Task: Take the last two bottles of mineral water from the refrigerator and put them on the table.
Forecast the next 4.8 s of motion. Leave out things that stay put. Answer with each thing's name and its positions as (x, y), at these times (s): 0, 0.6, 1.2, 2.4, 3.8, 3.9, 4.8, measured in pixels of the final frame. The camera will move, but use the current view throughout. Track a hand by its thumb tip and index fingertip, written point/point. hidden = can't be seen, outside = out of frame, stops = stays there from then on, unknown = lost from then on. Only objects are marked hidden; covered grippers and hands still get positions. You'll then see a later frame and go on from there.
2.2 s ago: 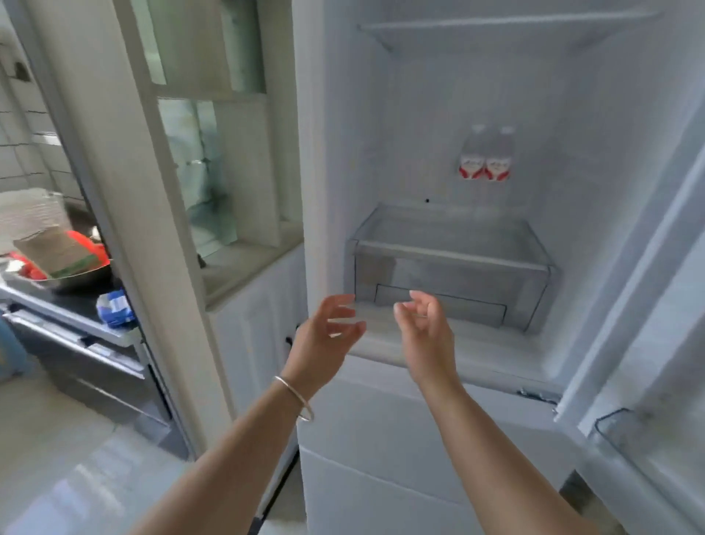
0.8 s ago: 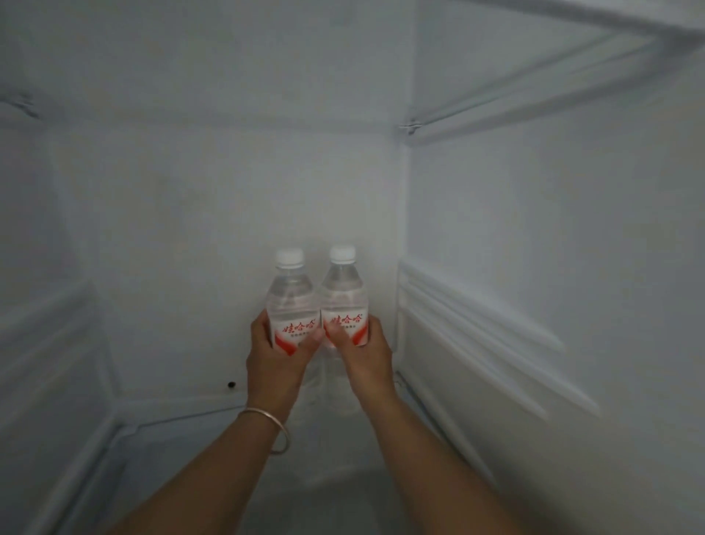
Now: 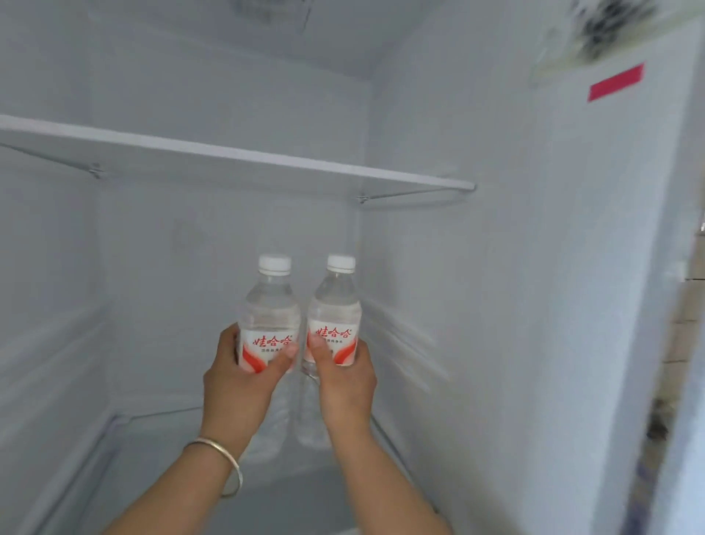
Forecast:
clear water bottle with red-white label: (269, 355) hidden hidden hidden outside outside outside
clear water bottle with red-white label: (333, 351) hidden hidden hidden outside outside outside

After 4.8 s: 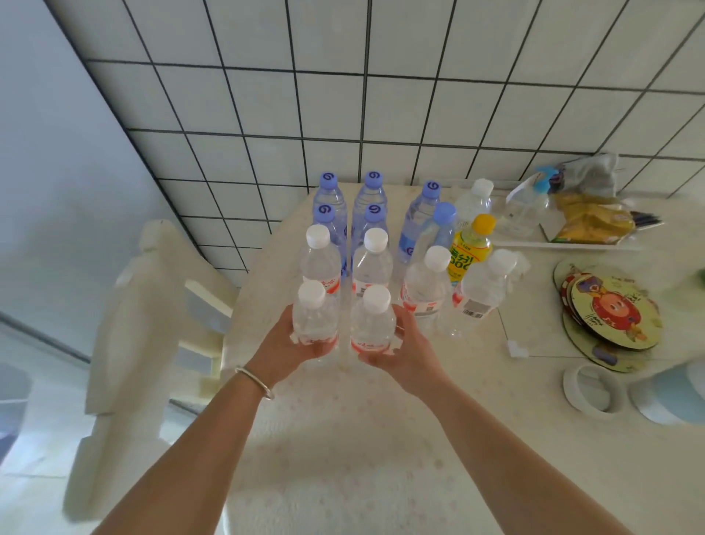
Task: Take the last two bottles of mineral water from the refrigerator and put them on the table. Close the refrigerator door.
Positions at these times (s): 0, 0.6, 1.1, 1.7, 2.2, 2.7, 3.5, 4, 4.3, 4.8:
clear water bottle with red-white label: (373, 329) (372, 346) (372, 346) hidden hidden hidden hidden hidden hidden hidden
left hand: (335, 346)/(317, 301) outside unknown
right hand: (355, 356)/(383, 305) outside/(153, 486) unknown

